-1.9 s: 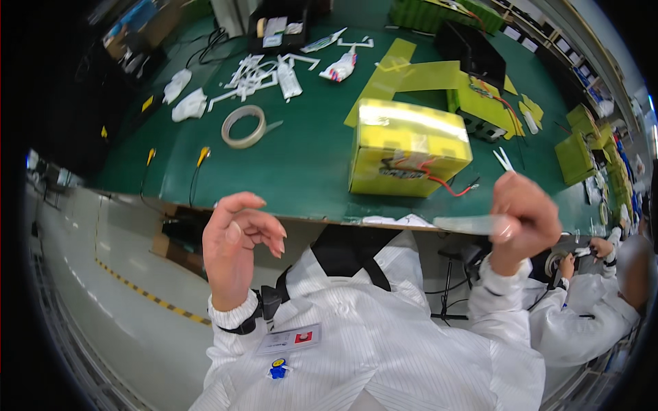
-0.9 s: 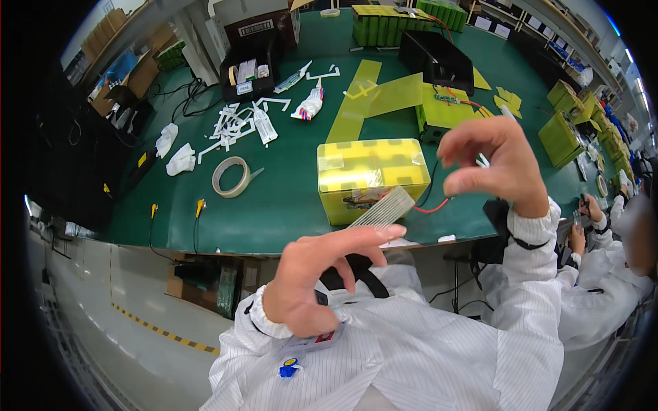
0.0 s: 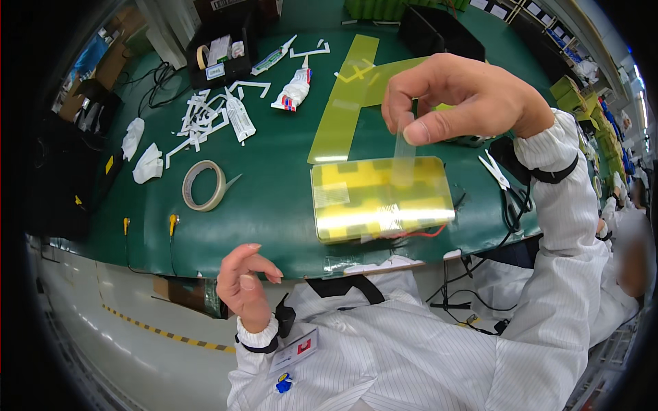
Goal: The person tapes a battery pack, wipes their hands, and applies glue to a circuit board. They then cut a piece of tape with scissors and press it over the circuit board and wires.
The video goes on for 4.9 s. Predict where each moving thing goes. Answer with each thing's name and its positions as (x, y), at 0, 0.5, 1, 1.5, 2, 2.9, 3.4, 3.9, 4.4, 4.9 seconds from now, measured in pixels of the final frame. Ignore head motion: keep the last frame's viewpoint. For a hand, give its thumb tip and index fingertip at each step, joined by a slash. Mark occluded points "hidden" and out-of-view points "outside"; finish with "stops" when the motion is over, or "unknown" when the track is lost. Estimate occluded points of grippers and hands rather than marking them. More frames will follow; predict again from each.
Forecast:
yellow battery pack: (381, 199) (381, 199) (381, 199) (381, 199) (382, 211) (386, 212) (383, 211) (382, 211) (381, 210) (381, 206)
strip of clear filament tape: (404, 152) (389, 161) (389, 170) (342, 111) (349, 123) (409, 130) (388, 170) (387, 175) (387, 190) (381, 183)
left hand: (242, 278)/(251, 242) (253, 272)/(260, 247) (239, 263)/(246, 228) (297, 162)/(331, 153) (345, 183)/(353, 182) (345, 187)/(352, 177) (345, 185)/(352, 179) (344, 188)/(350, 177) stops
right hand: (405, 142)/(415, 135) (392, 162)/(402, 155) (397, 168)/(399, 155) (411, 178)/(366, 114) (400, 185)/(372, 119) (423, 140)/(412, 104) (405, 178)/(400, 152) (404, 179)/(401, 151) (379, 176)/(390, 171) (389, 160)/(385, 155)

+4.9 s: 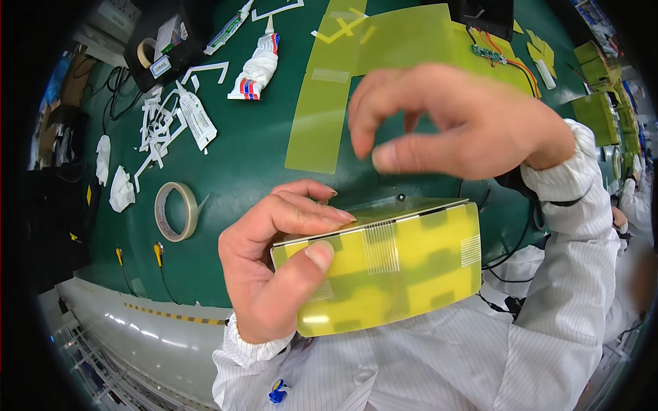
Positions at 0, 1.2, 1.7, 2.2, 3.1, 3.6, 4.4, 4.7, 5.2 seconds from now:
yellow battery pack: (380, 265) (370, 290) stops
crumpled white wiping cloth: (121, 190) (121, 190) (121, 190) (121, 190) (89, 261) (193, 374) (184, 379) (194, 389) (227, 379)
left hand: (322, 253)/(330, 231) (129, 330)/(123, 263) (60, 304)/(55, 233) (109, 164)/(104, 165) (75, 279)/(96, 265) (212, 385)/(203, 349) (177, 408)/(231, 384) outside/(196, 345) outside/(238, 364)
right hand: (395, 182)/(388, 167) (499, 211)/(474, 130) (591, 206)/(603, 178) (577, 213)/(580, 198) outside outside/(188, 397) outside/(126, 360) outside (227, 402)/outside

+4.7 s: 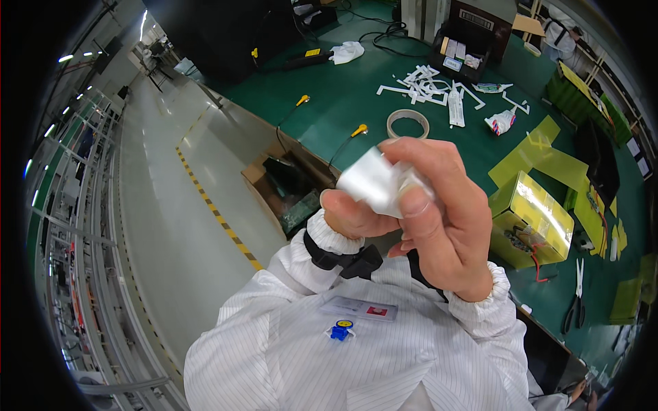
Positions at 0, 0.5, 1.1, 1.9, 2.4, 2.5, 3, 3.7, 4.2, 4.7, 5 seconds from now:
crumpled white wiping cloth: (378, 183) (373, 221) (408, 230) (410, 218) (421, 225) (422, 211) (322, 68) (367, 78) (362, 82) stops
left hand: (355, 204)/(431, 168) (406, 228)/(420, 212) (306, 266)/(444, 225) (445, 258)/(457, 234) (393, 235)/(447, 235) (395, 242)/(445, 220) (326, 67)/(320, 73) (358, 47)/(349, 53) (346, 2)/(344, 28) (321, 39)/(404, 46) (351, 134)/(353, 182)
right hand: (405, 198)/(387, 156) (382, 221)/(373, 212) (404, 234)/(411, 218) (419, 266)/(410, 229) (426, 229)/(425, 218) (429, 221)/(429, 208) (436, 233)/(442, 223) (484, 255)/(477, 202) (468, 291)/(459, 236) (467, 298)/(448, 253) (452, 309)/(440, 283)

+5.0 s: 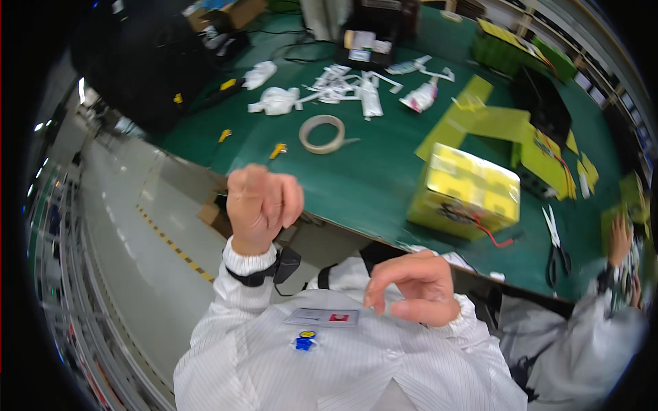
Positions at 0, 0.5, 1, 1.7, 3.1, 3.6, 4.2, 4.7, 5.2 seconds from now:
yellow battery pack: (466, 192) (466, 192) (468, 193) (469, 189) (466, 189) (470, 202) (454, 238) (442, 241) (458, 220)
strip of clear filament tape: hidden (483, 167) (483, 167) (483, 167) (480, 164) (481, 173) (473, 194) (463, 198) (478, 175)
left hand: (242, 169)/(264, 209) (409, 217)/(403, 147) (420, 198)/(427, 160) outside (410, 215)/(405, 140) (419, 224)/(428, 172) (412, 231)/(425, 185) (407, 238)/(419, 185) (429, 159)/(436, 164)
right hand: (395, 307)/(373, 285) (540, 248)/(549, 229) (519, 230)/(535, 194) (512, 241)/(528, 210) (511, 230)/(530, 178) (494, 248)/(497, 188) (491, 247)/(493, 206) (497, 245)/(495, 196) (497, 194)/(490, 185)

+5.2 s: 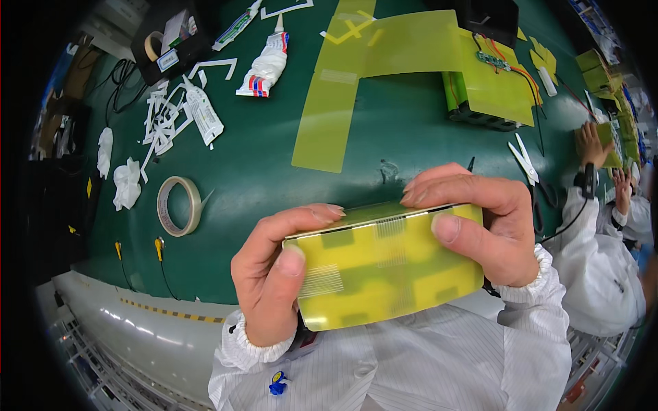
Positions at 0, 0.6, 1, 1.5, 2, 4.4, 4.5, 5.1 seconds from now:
yellow battery pack: (385, 263) (386, 267) (390, 260) (397, 226) (391, 212) (358, 236) stops
strip of clear filament tape: (391, 226) (397, 228) (400, 224) (407, 194) (392, 160) hidden hidden hidden
left hand: (284, 261)/(312, 211) (306, 256)/(329, 216) (347, 348)/(290, 212) (348, 273)/(309, 192) (330, 269)/(304, 198) (174, 297)/(203, 317) (171, 300)/(189, 314) (302, 297)/(285, 285)
right hand: (437, 236)/(420, 208) (439, 225)/(420, 206) (406, 211)/(402, 195) (499, 250)/(490, 143) (447, 247)/(433, 175) (416, 298)/(429, 303) (416, 300)/(428, 305) (398, 284)/(409, 284)

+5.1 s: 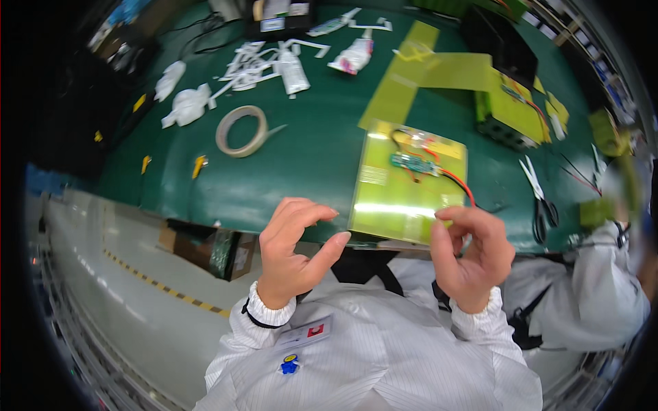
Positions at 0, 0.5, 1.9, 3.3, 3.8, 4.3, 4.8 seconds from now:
left hand: (340, 235)/(331, 213) (366, 245)/(348, 220) (366, 254)/(348, 228) (367, 257)/(349, 239) (366, 257)/(349, 242) (364, 256)/(349, 242) (359, 254)/(346, 245)
right hand: (438, 225)/(452, 214) (430, 186)/(446, 174) (438, 185)/(436, 168) (436, 181)/(431, 164) (437, 193)/(454, 177) (430, 192)/(452, 174) (438, 190)/(454, 168)

